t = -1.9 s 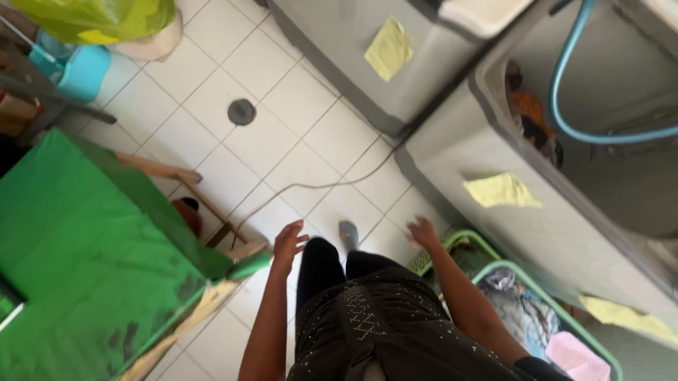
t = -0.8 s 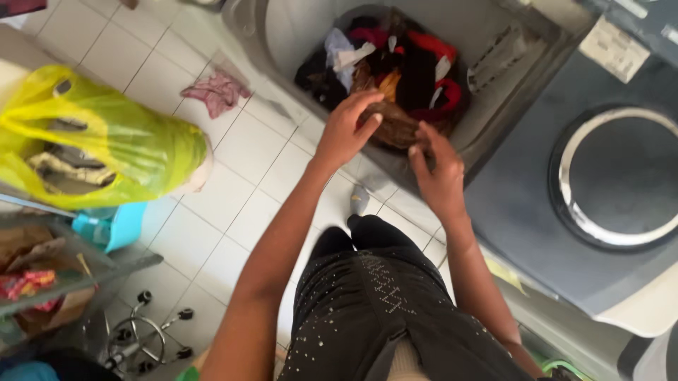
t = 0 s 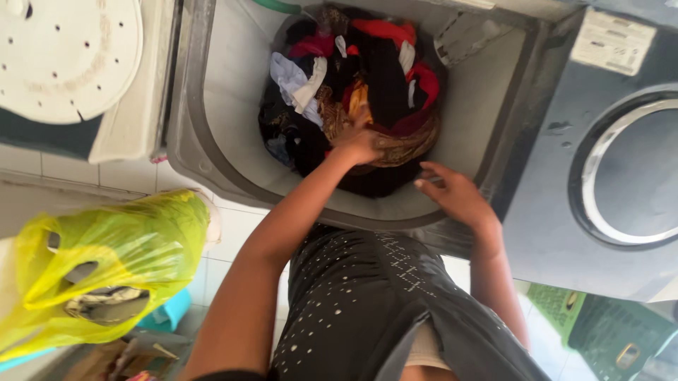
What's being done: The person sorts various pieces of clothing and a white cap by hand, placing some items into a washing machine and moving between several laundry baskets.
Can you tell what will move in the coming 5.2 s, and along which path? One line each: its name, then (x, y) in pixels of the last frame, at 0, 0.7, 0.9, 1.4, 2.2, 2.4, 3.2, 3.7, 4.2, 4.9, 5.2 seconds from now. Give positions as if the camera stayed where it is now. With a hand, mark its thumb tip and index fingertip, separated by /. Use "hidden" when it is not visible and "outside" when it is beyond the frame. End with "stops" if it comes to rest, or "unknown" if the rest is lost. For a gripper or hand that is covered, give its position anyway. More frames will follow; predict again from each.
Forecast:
brown patterned cloth: (390, 146) (372, 154) (372, 163) (382, 161) stops
left hand: (378, 156)/(375, 138) (363, 162)/(363, 153) (364, 169)/(358, 162) (369, 165)/(373, 153) (362, 165)/(367, 156) (361, 163)/(368, 156) (359, 162)/(363, 153) stops
right hand: (418, 184)/(424, 163) (385, 110)/(395, 90) (377, 129)/(386, 119) (399, 150)/(415, 138) (395, 151)/(403, 146) (395, 151)/(402, 146) (397, 151)/(402, 147) (395, 152)/(401, 146) (397, 151)/(402, 146) (395, 151)/(400, 146) (392, 125)/(409, 101)

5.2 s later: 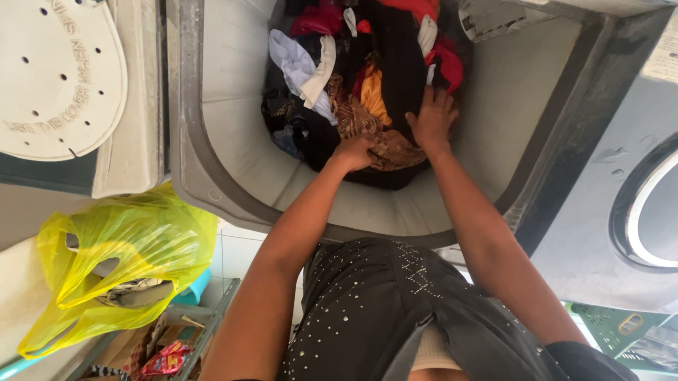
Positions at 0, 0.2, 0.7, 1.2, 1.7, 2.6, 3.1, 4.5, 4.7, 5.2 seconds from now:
brown patterned cloth: (392, 148) (392, 149) (392, 150) (392, 149) (391, 147) (395, 147) (381, 140) (381, 146) stops
pale blue garment: (291, 64) (291, 64) (291, 64) (291, 64) (291, 64) (291, 64) (291, 64) (294, 92) (292, 92) (291, 97)
left hand: (373, 160)/(373, 147) (374, 160)/(373, 148) (373, 160)/(374, 151) (375, 151)/(379, 132) (373, 164)/(366, 144) (378, 151)/(359, 111) (330, 109)/(296, 98) (299, 118)/(282, 90) (310, 124)/(307, 110) (272, 107)/(256, 97)
right hand: (409, 118)/(430, 90) (400, 119)/(436, 78) (405, 113)/(418, 107) (406, 122)/(423, 123) (415, 123)/(422, 105) (415, 165)/(424, 152) (422, 175)/(433, 149) (423, 163)/(429, 144) (423, 164)/(430, 145) (422, 168)/(427, 150)

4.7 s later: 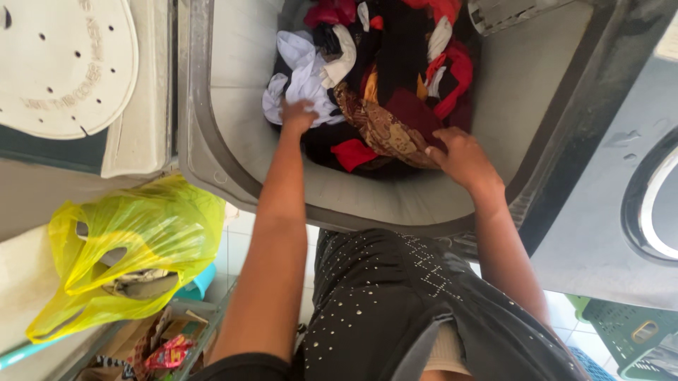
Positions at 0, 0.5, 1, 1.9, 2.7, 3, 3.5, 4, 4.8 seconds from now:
brown patterned cloth: (388, 133) (388, 132) (391, 139) (406, 145) (396, 160) (391, 161) (387, 163) (396, 162) (347, 129)
yellow-orange garment: (371, 87) (371, 87) (371, 87) (371, 87) (384, 96) (376, 98) (384, 97) stops
black garment: (399, 55) (399, 55) (399, 55) (399, 55) (399, 55) (399, 55) (420, 57) (429, 49) (429, 49)
maroon garment: (413, 112) (413, 112) (413, 112) (408, 106) (418, 147) (415, 142) (407, 130) (418, 119) (419, 113)
left hand: (317, 115)/(315, 101) (280, 98)/(265, 87) (347, 139)/(338, 133) (403, 139)/(397, 116) (387, 150)/(390, 116) (373, 172)/(366, 148) (359, 172)/(351, 163) (376, 152)/(371, 127) (379, 158)/(375, 151)
right hand: (429, 149)/(437, 131) (428, 154)/(434, 137) (427, 156)/(434, 137) (408, 120)/(420, 78) (403, 152)/(429, 138) (400, 116)/(430, 73) (424, 117)/(429, 105) (427, 109)/(443, 85) (422, 128)/(430, 100)

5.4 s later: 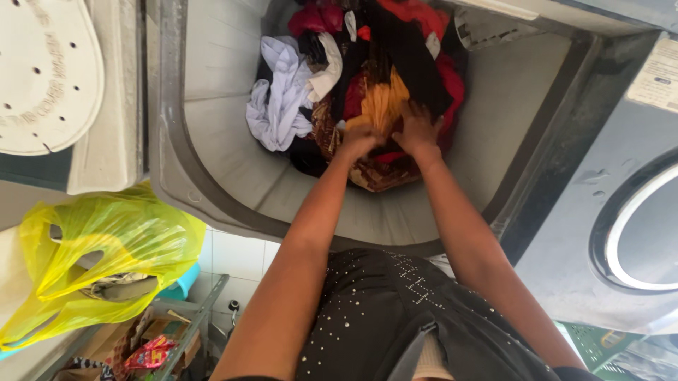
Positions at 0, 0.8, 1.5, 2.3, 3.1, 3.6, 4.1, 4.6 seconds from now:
yellow-orange garment: (383, 106) (370, 124) (368, 156) (362, 146) (336, 158) (336, 158) (336, 158) hidden
left hand: (383, 139)/(380, 135) (368, 189)/(354, 178) (343, 212)/(337, 195) (259, 233)/(259, 217) outside outside outside outside
right hand: (394, 137)/(406, 102) (381, 157)/(383, 150) (392, 173)/(392, 150) (352, 170)/(369, 157) (206, 147)/(214, 132) (199, 69)/(210, 78) outside outside

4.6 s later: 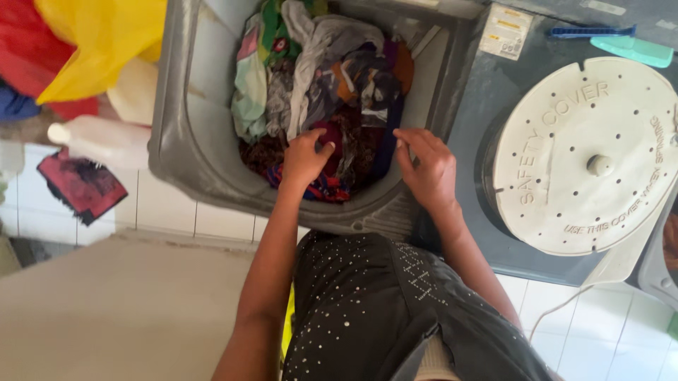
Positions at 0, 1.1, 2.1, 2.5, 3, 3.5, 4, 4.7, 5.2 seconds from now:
off-white garment: (316, 64) (316, 64) (308, 72) (326, 84) (327, 80) (324, 50) (311, 115) (299, 51) (299, 51)
dark brown printed garment: (261, 155) (261, 155) (261, 155) (302, 151) (299, 146) (264, 91) (264, 91) hidden hidden
green and yellow patterned cloth: (254, 74) (254, 74) (254, 74) (254, 74) (254, 74) (254, 74) (262, 68) (262, 111) (279, 137)
left hand: (333, 141)/(323, 126) (343, 172)/(349, 126) (321, 126)/(316, 128) (353, 177)/(351, 174) (338, 199)/(328, 194) (311, 138)/(314, 135) (286, 83)/(263, 45) (286, 177)/(284, 167) (288, 100)/(258, 66)
right hand: (401, 142)/(398, 131) (394, 141)/(390, 133) (389, 139)/(386, 131) (390, 136)/(388, 129) (359, 143)/(366, 113) (321, 107)/(323, 78) (321, 177)/(327, 163) (261, 95)/(282, 47) (312, 178)/(317, 159)

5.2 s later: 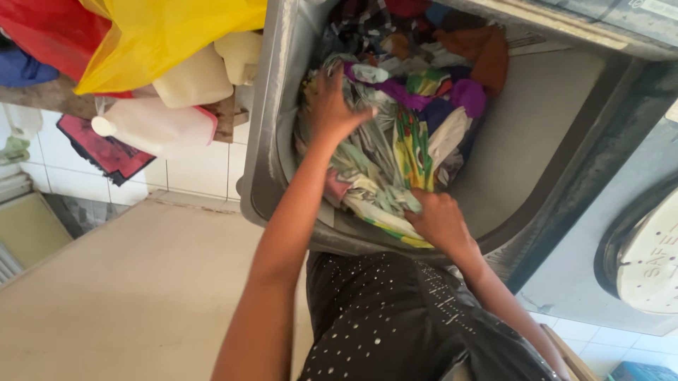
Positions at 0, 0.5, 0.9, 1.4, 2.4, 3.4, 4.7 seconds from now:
green and yellow patterned cloth: (376, 169) (378, 155) (377, 168) stops
left hand: (380, 115)/(345, 68) (346, 121)/(334, 87) (352, 142)/(345, 119) (351, 140)/(347, 122) (349, 139)/(347, 112) stops
right hand: (406, 213)/(411, 190) (405, 199)/(410, 177) (398, 111)/(430, 53) (418, 133)/(440, 111) (414, 129)/(439, 106) stops

